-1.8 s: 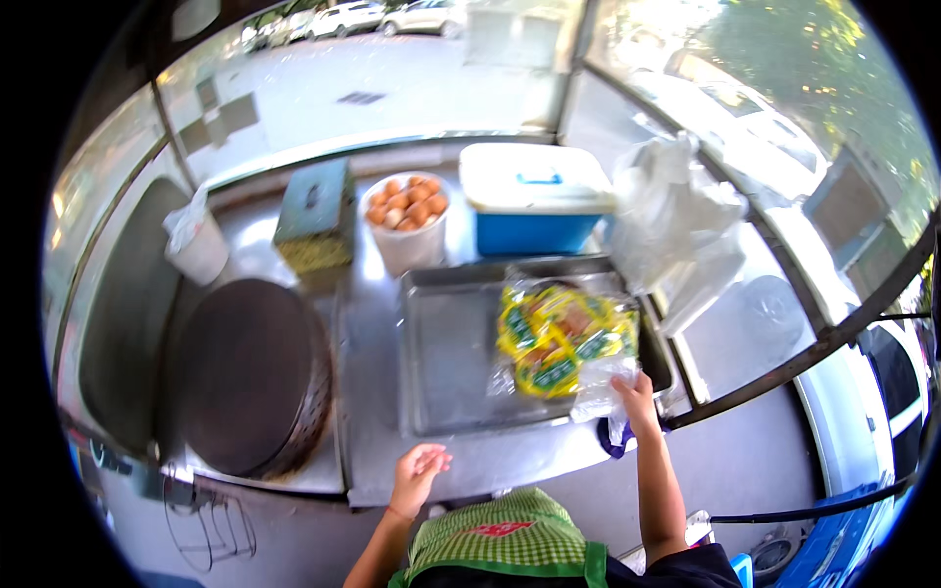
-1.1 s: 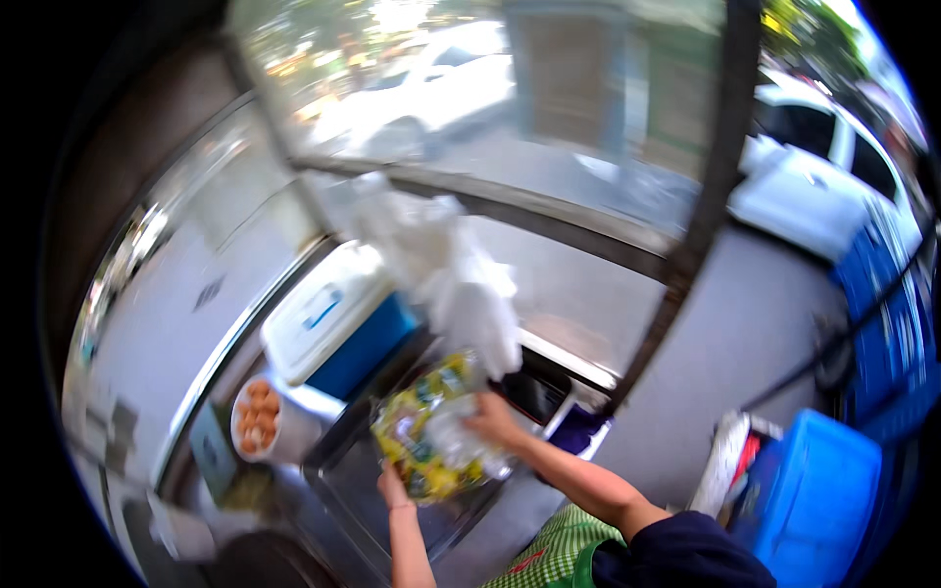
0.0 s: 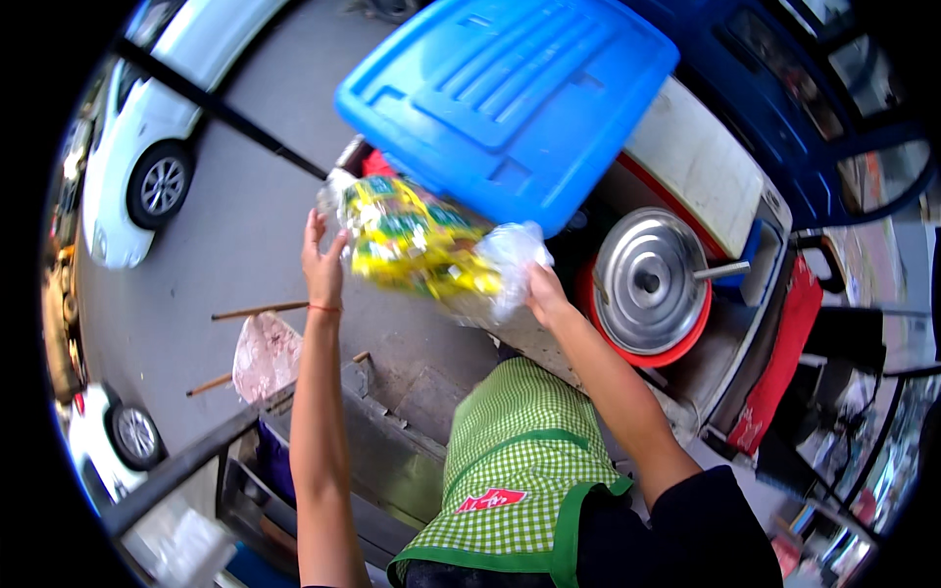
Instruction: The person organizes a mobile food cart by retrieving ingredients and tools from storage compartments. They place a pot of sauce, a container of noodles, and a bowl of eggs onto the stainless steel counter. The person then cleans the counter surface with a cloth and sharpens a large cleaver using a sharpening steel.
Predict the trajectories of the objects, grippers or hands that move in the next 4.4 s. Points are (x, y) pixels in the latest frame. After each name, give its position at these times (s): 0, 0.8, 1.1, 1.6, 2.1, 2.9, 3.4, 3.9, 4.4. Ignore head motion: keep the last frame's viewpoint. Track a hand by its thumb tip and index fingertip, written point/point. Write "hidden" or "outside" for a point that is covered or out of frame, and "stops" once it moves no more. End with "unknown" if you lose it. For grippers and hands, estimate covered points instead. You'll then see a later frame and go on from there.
bag of yellow packets: (416, 247) (439, 220) stops
crumpled clear plastic bag: (513, 262) (583, 427) (654, 408) (641, 386) (646, 385) (681, 392) (705, 522) outside outside
red bucket with steel lid and ladle: (648, 285) (648, 285) (652, 287) (651, 297) (646, 293) (683, 306) (780, 452) (773, 557) (731, 573)
left hand: (341, 232)/(313, 211) (524, 306)/(525, 308) (596, 226)/(589, 215) (611, 230)/(609, 206) (625, 191)/(617, 214) (630, 207)/(617, 211) (834, 326)/(814, 320) (834, 519)/(832, 509) (758, 568)/(761, 562)
right hand: (523, 263)/(514, 263) (592, 395)/(585, 413) (663, 386)/(668, 381) (641, 358)/(634, 372) (634, 358)/(628, 368) (690, 355)/(680, 361) (747, 494)/(732, 491) outside outside

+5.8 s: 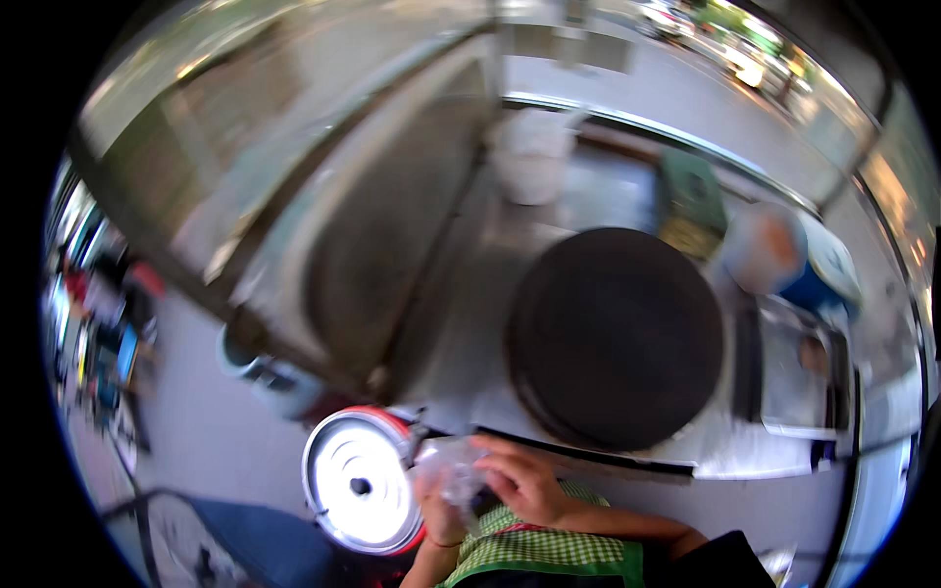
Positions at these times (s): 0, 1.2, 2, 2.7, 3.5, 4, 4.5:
crumpled clear plastic bag: (450, 470) outside outside stops
left hand: (446, 474)/(445, 459) (737, 562)/(737, 555) outside outside outside outside outside
right hand: (488, 478)/(479, 463) outside outside outside outside outside outside

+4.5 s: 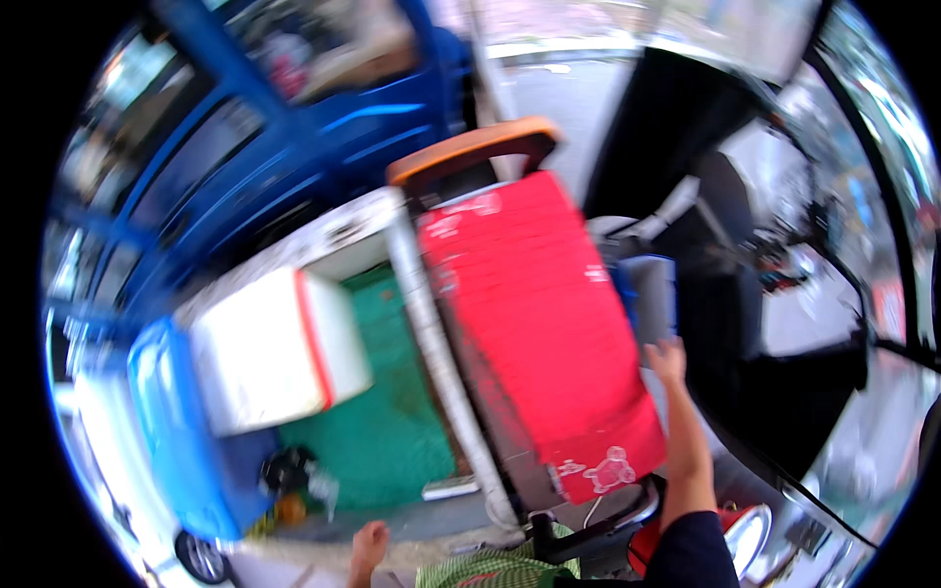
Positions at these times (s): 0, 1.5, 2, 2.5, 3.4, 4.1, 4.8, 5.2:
white foam box with red trim: (279, 350) (279, 374) (320, 375) (323, 365) stops
steel pot of brown sauce: hidden hidden hidden (221, 376) (293, 366) outside outside outside
left hand: (387, 533)/(382, 527) (223, 428)/(234, 423) (267, 450)/(276, 448) (163, 445)/(164, 413) (290, 480)/(297, 476) (320, 532)/(328, 529) (359, 518)/(365, 515) (449, 552)/(452, 549)
right hand: (648, 348)/(661, 344) (313, 295)/(319, 291) (364, 280)/(374, 273) (367, 286)/(348, 283) (368, 374)/(375, 367) outside outside outside

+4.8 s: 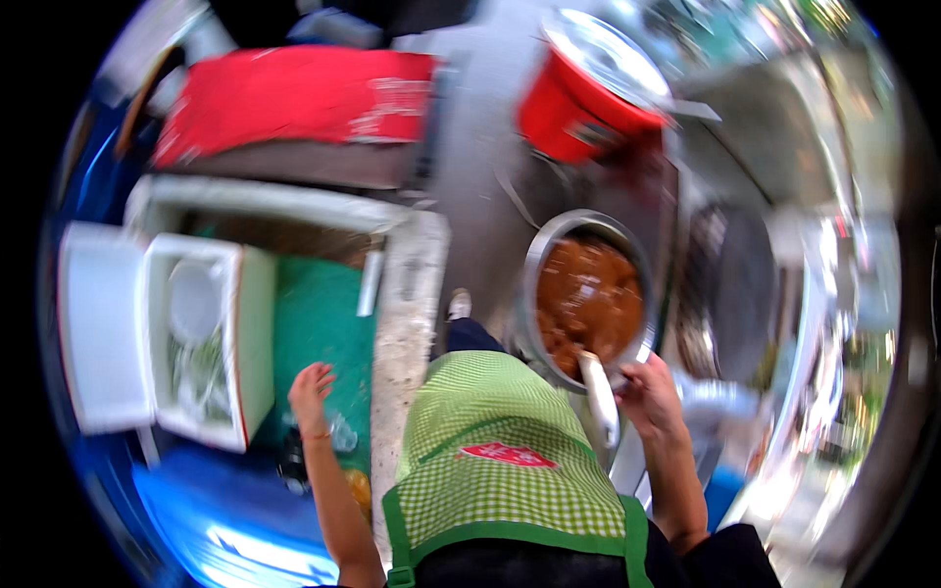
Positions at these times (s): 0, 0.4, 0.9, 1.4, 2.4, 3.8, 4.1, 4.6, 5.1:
steel pot of brown sauce: (588, 301) (696, 427) (694, 483) (703, 466) stops
half-round brown scraper: hidden (658, 525) (658, 525) (658, 525) (643, 518) (633, 524) stops
steel cabinet door: hidden hidden hidden hidden hidden hidden hidden (508, 479) (472, 490)
left hand: (309, 367)/(317, 364) (385, 289)/(393, 292) (585, 378)/(583, 379) (674, 478)/(673, 477) (655, 453)/(652, 453) (601, 278)/(597, 284) (595, 239)/(589, 244) (594, 288)/(590, 287) (557, 368)/(551, 366)
right hand: (625, 364)/(619, 349) (678, 478)/(678, 469) (669, 502)/(667, 500) (662, 486)/(662, 483) (639, 526)/(649, 530) (571, 448)/(572, 443) (573, 403)/(568, 392) (495, 402)/(500, 395) (424, 425)/(425, 408)

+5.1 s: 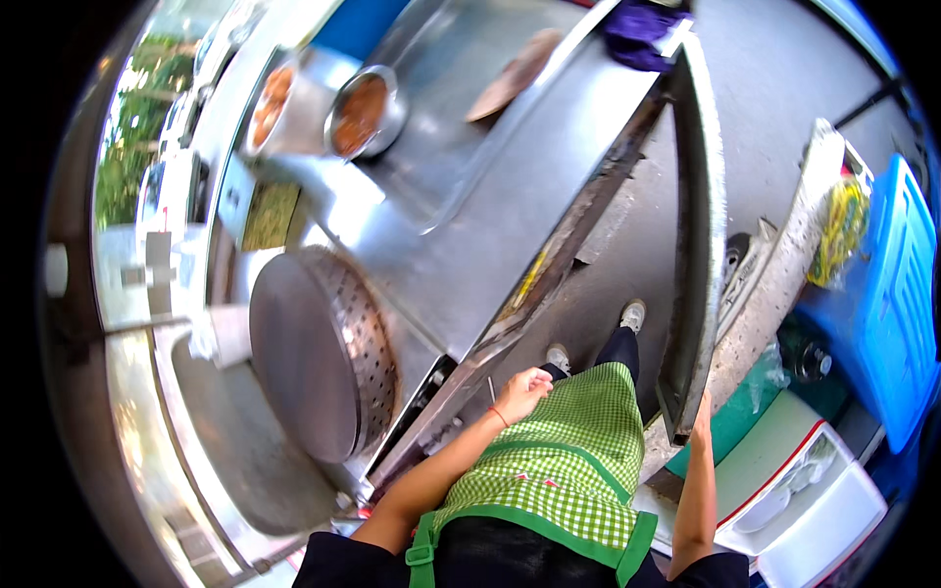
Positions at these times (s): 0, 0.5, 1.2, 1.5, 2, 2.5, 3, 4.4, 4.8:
steel cabinet door: (697, 243) (676, 225) (675, 226) (660, 229) (662, 248) (671, 249) (669, 228) (671, 216) (678, 219)
teal plastic basket: hidden (575, 157) (559, 100) (411, 39) stops
nested steel pots with chili and paper bags: hidden hidden hidden hidden (501, 217) (532, 231) (621, 308) (488, 32) (495, 6)
left hand: (544, 383)/(548, 379) (567, 176)/(570, 187) (521, 133)/(510, 133) (421, 53)/(424, 67) (496, 227)/(509, 227) (529, 264)/(533, 262) (580, 332)/(583, 333) (467, 56)/(481, 61) outside
right hand: (693, 385)/(681, 396) (692, 401)/(689, 417) (688, 398)/(686, 413) (690, 398)/(687, 414) (693, 400)/(694, 419) (693, 397)/(693, 417) (689, 392)/(687, 410) (686, 393)/(687, 409) (683, 398)/(683, 404)

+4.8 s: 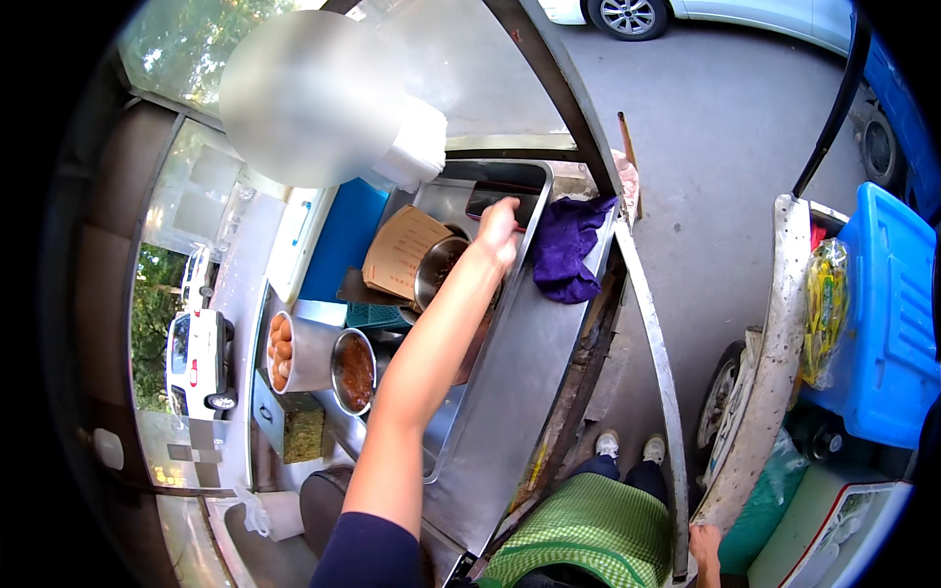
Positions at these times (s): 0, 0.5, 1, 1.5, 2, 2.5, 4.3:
steel cabinet door: (662, 375) (655, 384) (642, 398) (634, 407) (630, 423) (634, 417) (676, 328)
phone in red case: (494, 203) (476, 191) (525, 416) (488, 410) (500, 418) (483, 432) (483, 432)
plastic tub of yellow shredded food: hidden hidden hidden (520, 360) (520, 360) (520, 360) (339, 187)
left hand: (516, 196)/(516, 202) (479, 172)/(479, 180) (522, 424)/(520, 408) (487, 417)/(470, 400) (526, 445)/(491, 408) (500, 380)/(509, 387) (339, 216)/(355, 199)
right hand: (690, 531)/(691, 534) (686, 531)/(688, 542) (688, 530)/(688, 543) (686, 533)/(691, 547) (684, 535)/(693, 548) (688, 537)/(696, 550) (690, 445)/(696, 452)

